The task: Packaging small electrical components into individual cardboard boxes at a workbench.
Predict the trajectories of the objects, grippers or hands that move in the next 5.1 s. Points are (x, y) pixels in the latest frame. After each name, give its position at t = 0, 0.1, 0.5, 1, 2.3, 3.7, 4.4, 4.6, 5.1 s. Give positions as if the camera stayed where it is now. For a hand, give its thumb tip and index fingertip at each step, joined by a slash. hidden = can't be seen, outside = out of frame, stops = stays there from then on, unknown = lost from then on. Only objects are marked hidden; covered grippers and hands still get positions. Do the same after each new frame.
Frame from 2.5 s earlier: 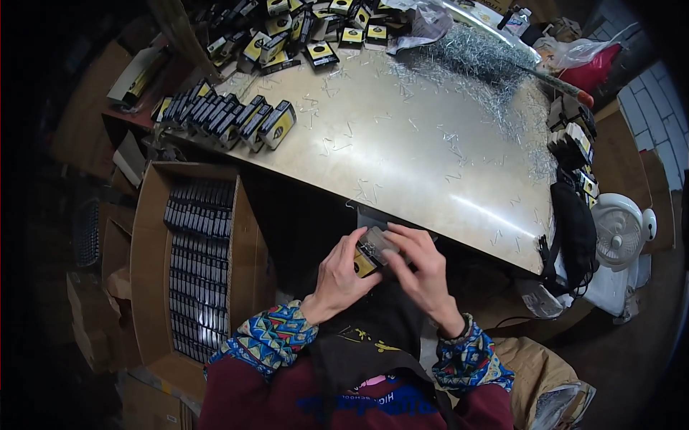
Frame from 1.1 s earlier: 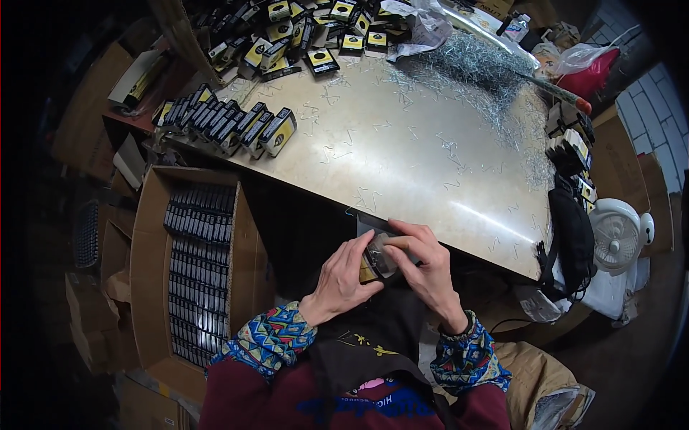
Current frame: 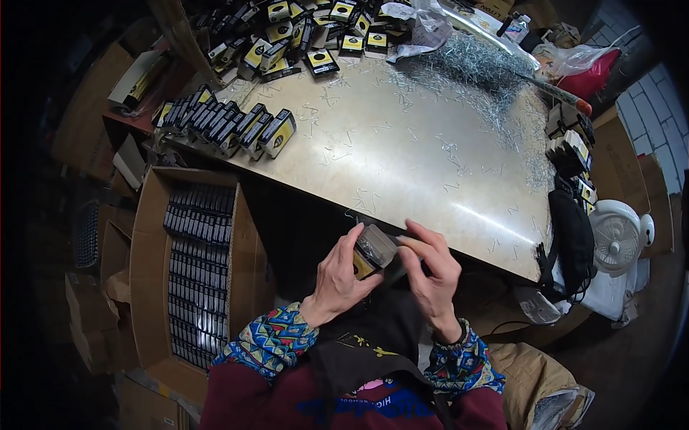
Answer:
small black and yellow box: (371, 253) (372, 252) (371, 256) (368, 255) (291, 146) stops
small black and yellow box: (321, 62) (321, 62) (321, 62) (321, 62) (370, 71) (358, 306) (342, 292) (346, 281) (359, 266)
bunch of small metal pins: hidden hidden hidden hidden (472, 147) (369, 279) (344, 288) (347, 278) hidden
left hand: (378, 273)/(360, 223) (379, 271)/(360, 223) (380, 266)/(364, 228) (378, 266)/(364, 239) (354, 84)/(347, 67) (357, 292)/(362, 280) (349, 303)/(338, 264) (357, 291)/(336, 250) (377, 282)/(354, 254)
right hand: (398, 253)/(398, 241) (401, 261)/(402, 248) (382, 264)/(381, 250) (380, 262)/(381, 251) (457, 152)/(463, 133) (380, 252)/(379, 226) (372, 293)/(369, 281) (373, 291)/(371, 278) (377, 279)/(381, 262)

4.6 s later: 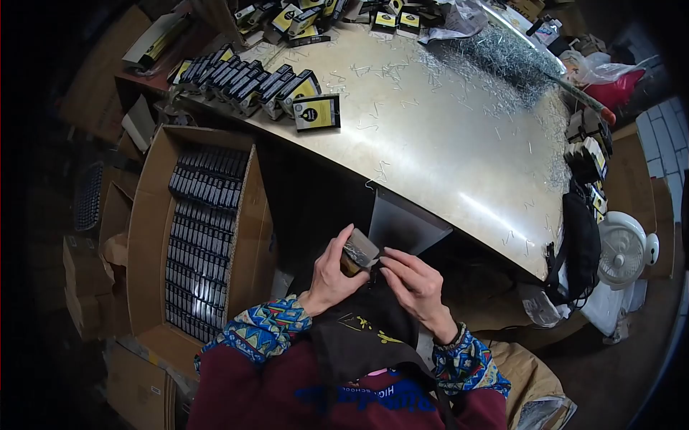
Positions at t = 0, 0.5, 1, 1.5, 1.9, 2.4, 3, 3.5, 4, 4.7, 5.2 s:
small black and yellow box: (356, 256) (374, 241) (377, 246) (382, 237) (343, 106) (330, 114) stops
small black and yellow box: (309, 41) (309, 41) (309, 41) (309, 41) (309, 41) (309, 44) (319, 68) (364, 278) (371, 275) (357, 275) (395, 238)
bunch of small metal pins: hidden hidden hidden hidden hidden (411, 71) (433, 140) (411, 183) (382, 262) (355, 275) (407, 231)
left hand: (365, 268)/(349, 223) (388, 261)/(368, 228) (384, 256)/(372, 219) (388, 247)/(379, 213) (341, 107)/(340, 71) (304, 56)/(298, 41) (322, 68)/(325, 62) (368, 268)/(367, 259) (382, 289)/(370, 260) (371, 289)/(364, 249) (396, 277)/(390, 221)
right hand: (384, 269)/(383, 255) (389, 257)/(396, 240) (385, 249)/(387, 234) (391, 240)/(394, 229) (428, 148)/(430, 130) (399, 67)/(406, 54) (419, 149)/(422, 127) (398, 187)/(411, 163) (406, 242)/(400, 228) (393, 262)/(391, 243) (421, 236)/(420, 229)

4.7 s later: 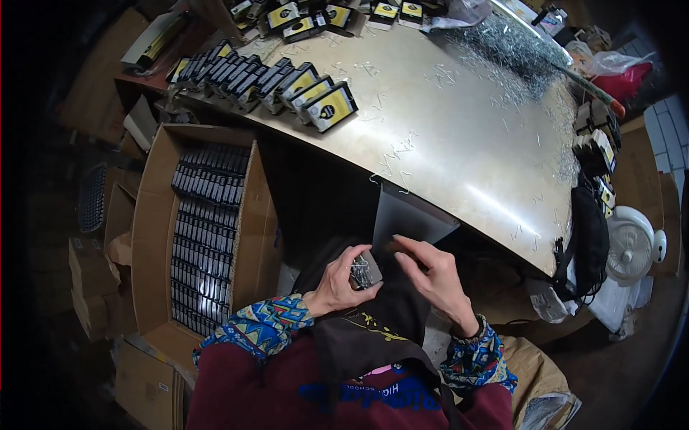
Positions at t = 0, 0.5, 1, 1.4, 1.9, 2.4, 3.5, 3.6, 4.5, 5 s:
small black and yellow box: (363, 271) (401, 233) (396, 228) (396, 234) (391, 221) (398, 218) (396, 222) (396, 224) (397, 219) (394, 219)
bunch of small metal pins: (361, 271) (413, 226) (408, 223) (403, 220) (397, 217) (412, 211) hidden hidden (407, 212) hidden
left hand: (378, 285)/(370, 244) (403, 273)/(396, 216) (404, 249)/(395, 200) (404, 247)/(403, 194) (398, 242)/(382, 180) (400, 238)/(394, 181) (398, 239)/(405, 200) (399, 241)/(406, 199) (408, 235)/(401, 194) (401, 237)/(391, 182)
right hand: (399, 258)/(397, 239) (428, 231)/(427, 224) (418, 234)/(423, 210) (406, 228)/(412, 214) (409, 228)/(411, 215) (432, 206)/(430, 200) (413, 218)/(412, 214) (412, 219)/(410, 216) (419, 220)/(428, 195) (412, 221)/(412, 209)

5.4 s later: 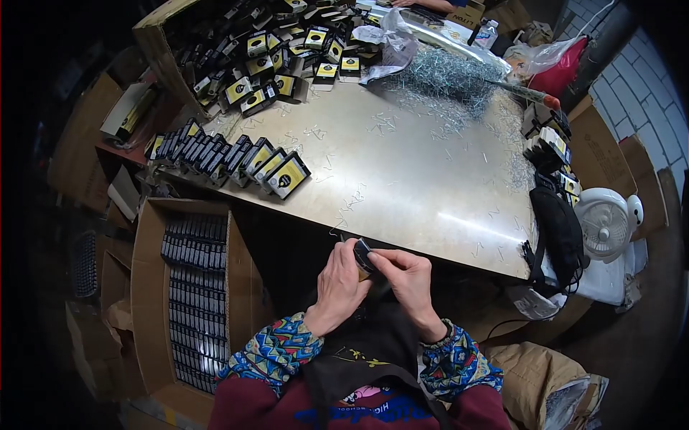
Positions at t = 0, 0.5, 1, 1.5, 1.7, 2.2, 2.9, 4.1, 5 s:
small black and yellow box: (363, 260) (360, 257) (426, 199) (424, 202) (398, 207) (292, 161) (293, 167) stops
small black and yellow box: (325, 73) (325, 73) (325, 73) (325, 73) (325, 73) (325, 73) (324, 73) (285, 245) (351, 311)
bunch of small metal pins: hidden hidden hidden hidden hidden hidden (433, 129) (416, 184) (364, 290)
left hand: (367, 277)/(354, 242) (371, 264)/(356, 241) (385, 245)/(377, 211) (381, 237)/(375, 211) (389, 217)/(383, 191) (297, 180)/(292, 154) (309, 87)/(324, 74) (275, 226)/(285, 218) (363, 315)/(357, 298)
right hand: (373, 257)/(372, 249) (372, 268)/(369, 256) (436, 215)/(435, 196) (426, 212)/(427, 187) (399, 220)/(407, 190) (444, 190)/(447, 173) (413, 139)/(418, 122) (419, 181)/(419, 159) (386, 272)/(373, 256)

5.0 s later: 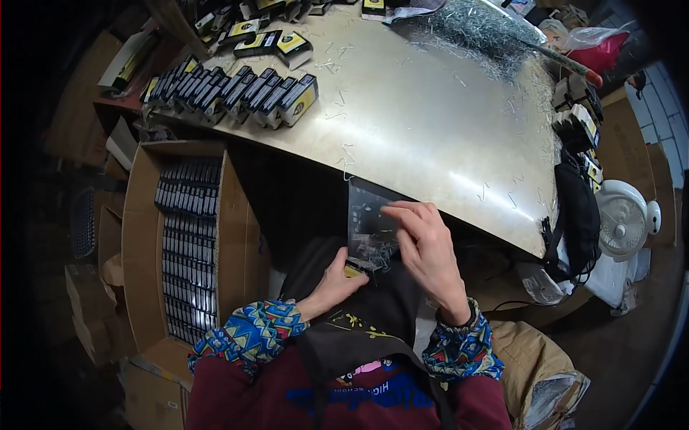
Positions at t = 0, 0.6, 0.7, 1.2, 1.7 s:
small black and yellow box: (354, 269) (350, 263) (349, 266) (351, 246) (359, 223)
bunch of small metal pins: (371, 247) (353, 260) (357, 267) (355, 249) hidden
left hand: (366, 273)/(361, 254) (356, 269)/(348, 248) (350, 274)/(342, 249) (368, 260)/(356, 210) (377, 238)/(362, 183)
right hand: (398, 229)/(386, 209) (367, 271)/(358, 253) (373, 264)/(369, 248) (377, 252)/(377, 242) (375, 229)/(374, 208)

